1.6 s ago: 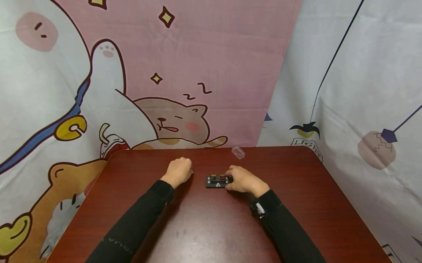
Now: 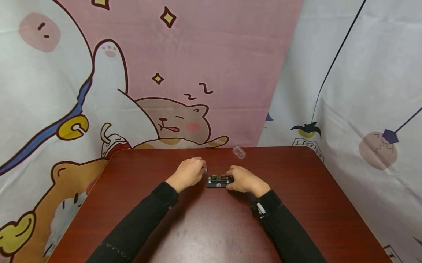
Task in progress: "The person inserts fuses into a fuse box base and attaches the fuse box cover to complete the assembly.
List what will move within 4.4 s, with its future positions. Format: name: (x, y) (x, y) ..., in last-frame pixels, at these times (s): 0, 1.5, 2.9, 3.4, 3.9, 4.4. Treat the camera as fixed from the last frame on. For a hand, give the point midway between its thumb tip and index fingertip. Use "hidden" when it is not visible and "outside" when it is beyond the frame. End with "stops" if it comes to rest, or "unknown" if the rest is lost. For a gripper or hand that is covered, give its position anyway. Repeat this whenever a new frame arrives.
small blue blade fuse: (206, 170) hidden hidden (214, 179) stops
left hand: (204, 173) (214, 180) (214, 181) (209, 177) (211, 182) (211, 183)

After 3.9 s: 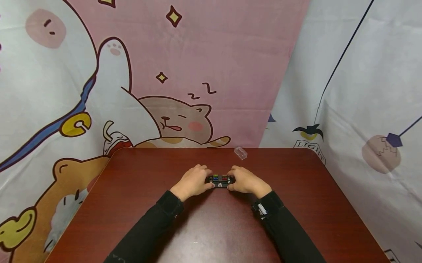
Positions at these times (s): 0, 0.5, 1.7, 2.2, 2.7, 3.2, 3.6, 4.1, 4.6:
clear plastic fuse box cover: (241, 153) (241, 153) (241, 153) (241, 153) (241, 152) (241, 152) (241, 153) (232, 156) (224, 166)
right hand: (227, 185) (227, 185) (238, 164) (245, 152) (242, 156) (243, 157) (243, 157) (236, 159) (228, 168)

